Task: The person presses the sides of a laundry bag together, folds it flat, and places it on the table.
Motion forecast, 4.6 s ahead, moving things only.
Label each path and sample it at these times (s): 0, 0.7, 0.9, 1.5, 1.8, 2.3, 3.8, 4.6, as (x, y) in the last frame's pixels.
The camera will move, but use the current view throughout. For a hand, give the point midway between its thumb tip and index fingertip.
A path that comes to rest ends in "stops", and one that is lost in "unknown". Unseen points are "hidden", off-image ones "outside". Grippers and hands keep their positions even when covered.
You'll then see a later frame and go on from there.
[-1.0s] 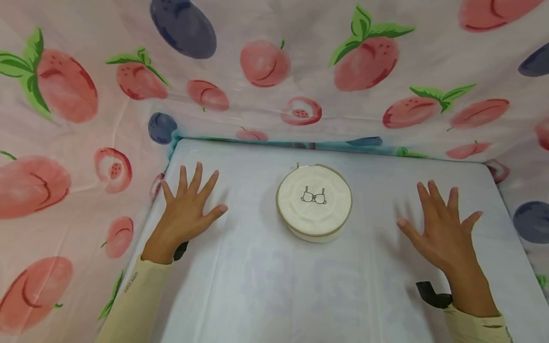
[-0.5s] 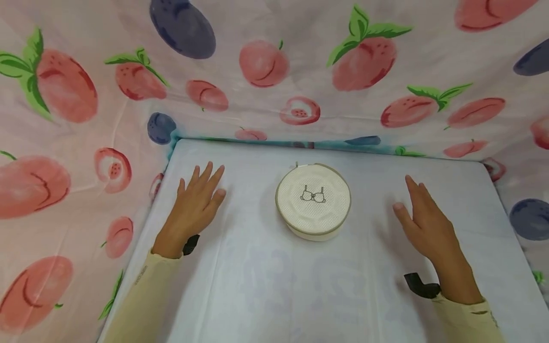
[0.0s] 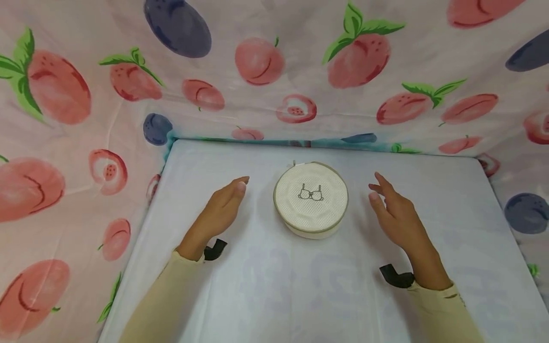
left hand: (248, 182) (275, 185) (281, 186) (289, 187) (289, 187) (292, 187) stops
right hand: (374, 185) (349, 187) (346, 187) (345, 185) (345, 185) (343, 184) (340, 184) (339, 187)

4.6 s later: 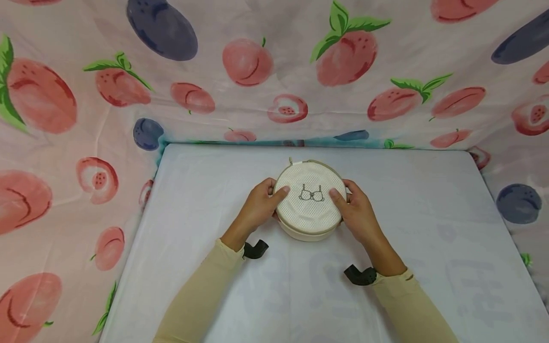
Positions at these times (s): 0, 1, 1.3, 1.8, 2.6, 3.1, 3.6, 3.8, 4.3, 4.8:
left hand: (288, 190) (288, 194) (288, 196) (288, 197) (289, 200) (287, 202) (286, 193) (291, 191) (303, 204) unknown
right hand: (333, 186) (331, 191) (330, 192) (330, 193) (330, 196) (329, 197) (335, 194) (329, 195) (315, 207) unknown

